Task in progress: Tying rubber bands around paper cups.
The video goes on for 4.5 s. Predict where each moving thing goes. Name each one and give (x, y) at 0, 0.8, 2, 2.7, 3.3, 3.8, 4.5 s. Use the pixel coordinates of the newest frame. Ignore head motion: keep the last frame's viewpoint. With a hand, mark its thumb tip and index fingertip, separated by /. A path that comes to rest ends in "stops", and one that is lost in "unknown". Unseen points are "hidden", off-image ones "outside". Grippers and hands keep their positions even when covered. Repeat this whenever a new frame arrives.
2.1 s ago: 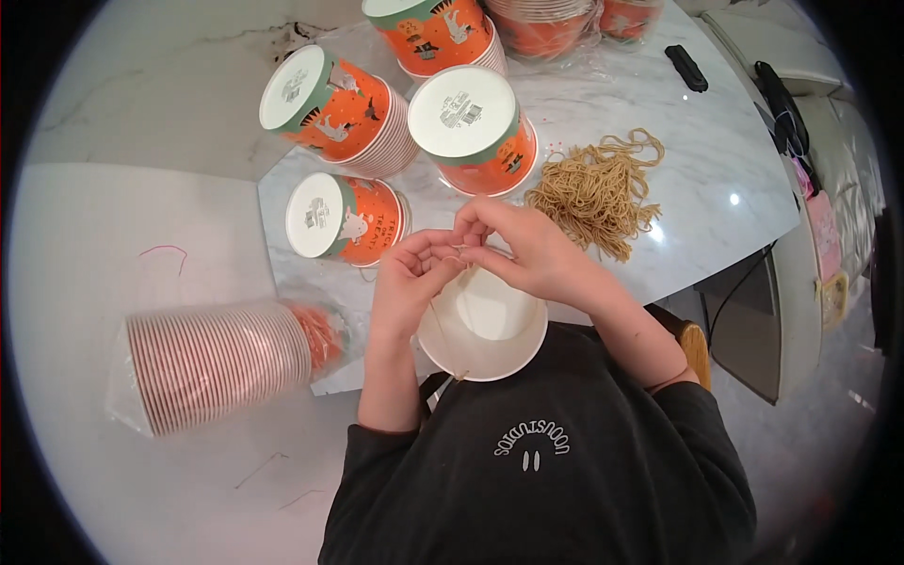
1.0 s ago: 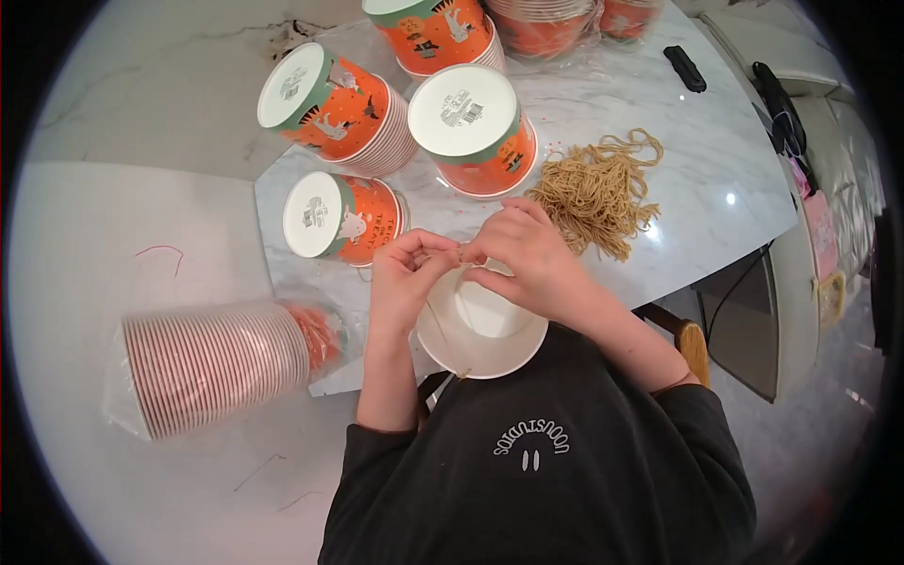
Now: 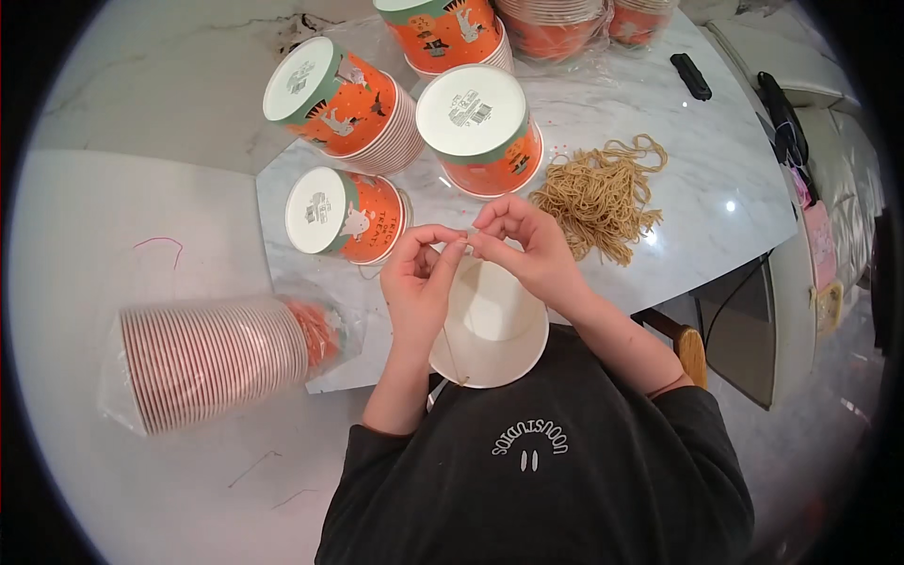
orange printed paper cup: (486, 322) (488, 320) (479, 314) (454, 310) (393, 309) (314, 215) (346, 220)
tan string: (446, 326) (445, 327) (433, 326) (417, 308) (392, 386) (344, 292) (362, 285)
left hand: (460, 242)/(452, 235) (461, 246)/(450, 234) (443, 262)/(439, 262) (409, 329)/(388, 352) (354, 483)/(342, 486) (363, 298)/(353, 284) (415, 280)/(408, 262)
right hand: (474, 240)/(476, 237) (477, 250)/(480, 244) (487, 250)/(488, 242) (470, 270)/(460, 259) (464, 251)/(427, 268) (323, 251)/(306, 198) (452, 138)/(515, 49)

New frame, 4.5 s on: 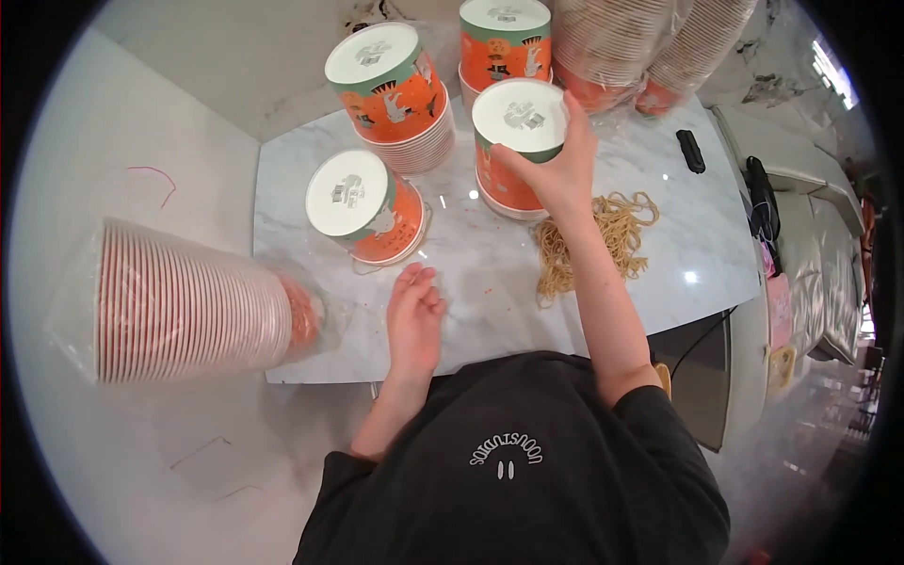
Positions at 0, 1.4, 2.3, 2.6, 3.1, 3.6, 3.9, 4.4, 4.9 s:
orange printed paper cup: (520, 140) (459, 310) (483, 276) (483, 276) (483, 276) (472, 274) (470, 285) (478, 295) (472, 316)
tan string: hidden hidden (526, 293) (550, 280) (514, 317) (560, 289) (506, 288) (500, 291) (497, 302)
left hand: (420, 280)/(413, 262) (400, 274)/(402, 236) (531, 331)/(537, 287) (507, 314)/(517, 314) (497, 312)/(498, 326) (491, 344)/(505, 303) (477, 333)/(477, 270) (489, 339)/(485, 283) (482, 303)/(485, 297)
right hand: (495, 154)/(568, 94) (520, 274)/(506, 294) (544, 295)/(549, 284) (589, 259)/(592, 250) (514, 331)/(506, 308) (571, 294)/(572, 286) (517, 296)/(517, 284) (511, 298)/(513, 290) (509, 308)/(505, 293)

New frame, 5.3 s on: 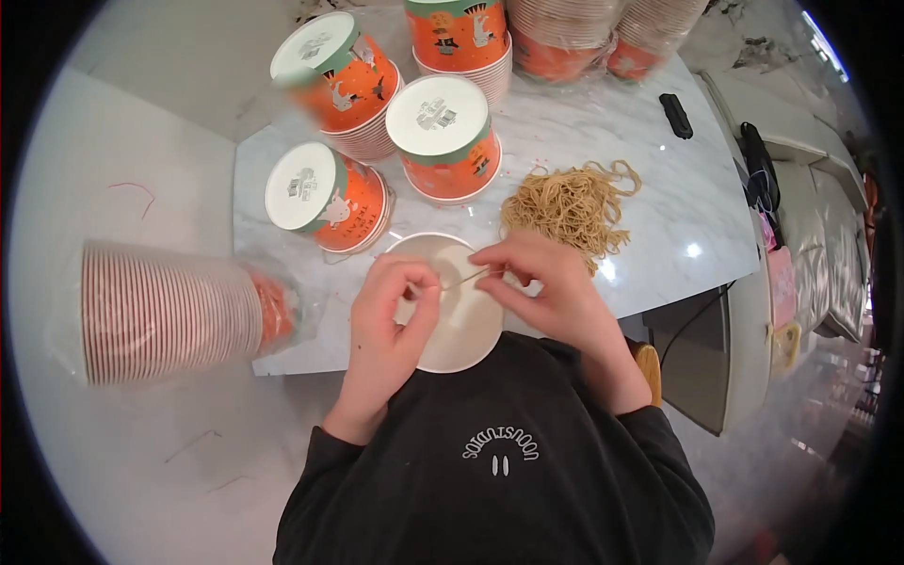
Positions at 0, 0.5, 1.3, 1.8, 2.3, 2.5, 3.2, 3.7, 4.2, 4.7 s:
orange printed paper cup: (439, 304) (441, 327) (460, 331) (452, 333) (455, 333) (453, 333) (450, 325) (450, 301) stops
tan string: (465, 278) (488, 256) (450, 260) (421, 259) (416, 251) (416, 242) (417, 244) (428, 231) (447, 219) (440, 230)
left hand: (431, 290)/(429, 285) (476, 272)/(473, 259) (440, 259)/(448, 266) (416, 251)/(422, 261) (407, 253)/(410, 261) (406, 253)/(408, 262) (403, 252)/(410, 246) (429, 236)/(421, 196) (436, 221)/(438, 208) (432, 230)/(426, 225)
right hand: (489, 280)/(483, 259) (504, 250)/(499, 243) (470, 266)/(444, 239) (445, 260)/(427, 246) (440, 251)/(421, 231) (434, 245)/(406, 221) (429, 237)/(430, 229) (439, 232)/(444, 227) (453, 216)/(457, 211) (449, 225)/(455, 219)

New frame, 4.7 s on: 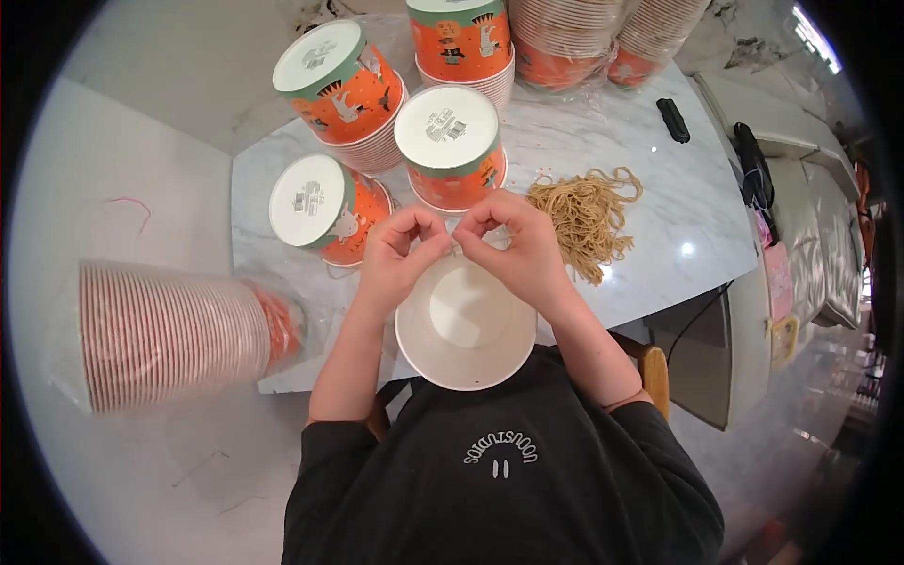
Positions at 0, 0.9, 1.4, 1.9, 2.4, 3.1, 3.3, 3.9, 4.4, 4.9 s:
orange printed paper cup: (466, 319) (475, 325) (474, 323) (470, 323) (467, 326) (464, 327) (460, 323) (460, 323) (461, 331) (494, 328)
tan string: (453, 244) (441, 261) (443, 259) (437, 258) (429, 260) (427, 260) (432, 251) (407, 264) (402, 270) (458, 238)
left hand: (445, 244)/(439, 239) (432, 260)/(434, 254) (425, 253)/(437, 249) (426, 255)/(435, 258) (403, 249)/(405, 248) (429, 265)/(428, 253) (422, 252)/(413, 222) (401, 264)/(370, 263) (384, 274)/(356, 294) (439, 272)/(417, 195)
right hand: (463, 238)/(469, 233) (456, 265)/(451, 255) (454, 259)/(458, 252) (447, 266)/(454, 257) (454, 279)/(462, 275) (437, 274)/(441, 261) (439, 273)/(443, 266) (426, 288)/(430, 279) (417, 297)/(409, 278) (483, 244)/(464, 268)

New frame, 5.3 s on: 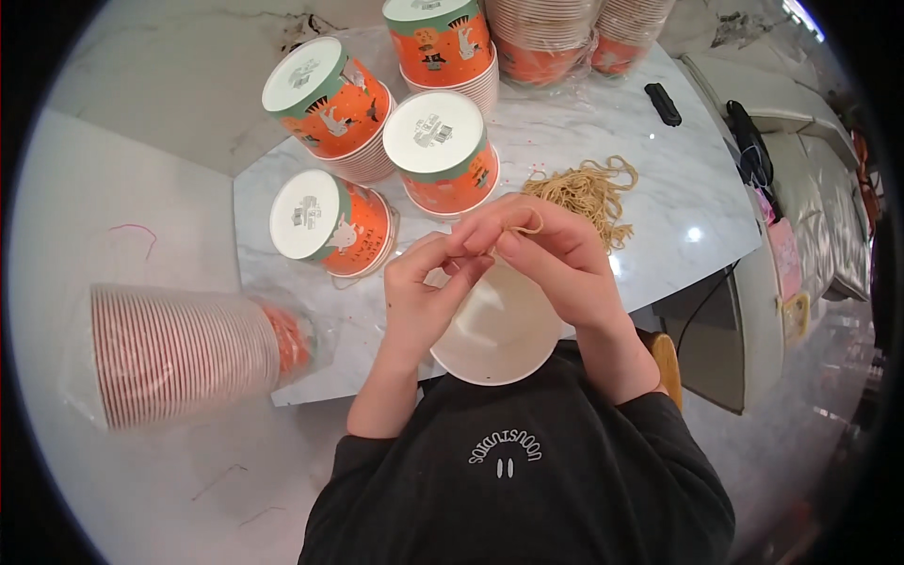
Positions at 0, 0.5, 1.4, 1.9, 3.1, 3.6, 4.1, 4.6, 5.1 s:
orange printed paper cup: (494, 321) (485, 316) (478, 319) (446, 316) (428, 314) (451, 332) (437, 313) (426, 321) (415, 332)
tan string: (520, 230) (502, 302) (526, 351) (519, 329) (456, 317) (454, 323) (465, 316) (444, 322) (457, 325)
left hand: (483, 269)/(476, 241) (476, 306)/(478, 295) (508, 385)/(496, 374) (452, 339)/(462, 314) (444, 327)/(446, 310) (443, 328)/(446, 323) (432, 325)/(446, 291) (451, 331)/(460, 308) (451, 329)/(450, 320)
right hand: (505, 235)/(476, 239) (569, 255)/(570, 189) (526, 371)/(514, 363) (557, 373)/(551, 374) (469, 324)/(463, 317) (462, 333)/(455, 323) (472, 322)/(470, 317) (474, 322)/(468, 316) (474, 330)/(463, 320)

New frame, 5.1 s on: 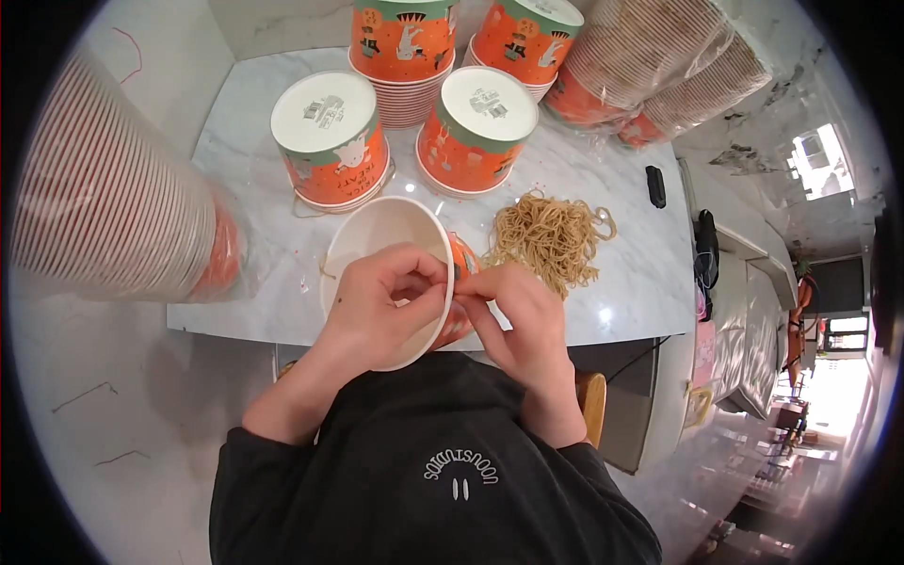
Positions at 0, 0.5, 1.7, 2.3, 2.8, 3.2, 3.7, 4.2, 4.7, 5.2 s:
orange printed paper cup: (401, 282) (434, 292) (449, 357) (442, 332) (436, 340) (428, 346) (424, 349) stops
tan string: (452, 290) (467, 290) (453, 291) (467, 264) (459, 267) (434, 276) (435, 275) (442, 287) (441, 286) (437, 278)
left hand: (441, 293)/(443, 282) (450, 294)/(449, 290) (446, 301)/(449, 286) (442, 286)/(445, 274) (444, 289)/(443, 279) (426, 284)/(426, 276) (433, 280)/(424, 272) (432, 292)/(440, 275) (432, 282)/(436, 277) (428, 278)/(425, 279)
right hand: (467, 302)/(469, 284) (493, 297)/(503, 258) (477, 306)/(459, 285) (484, 261)/(502, 250) (473, 267)/(475, 258) (451, 262)/(452, 255) (447, 275)/(447, 259) (455, 291)/(454, 281) (448, 303)/(451, 290) (436, 297)/(446, 289)

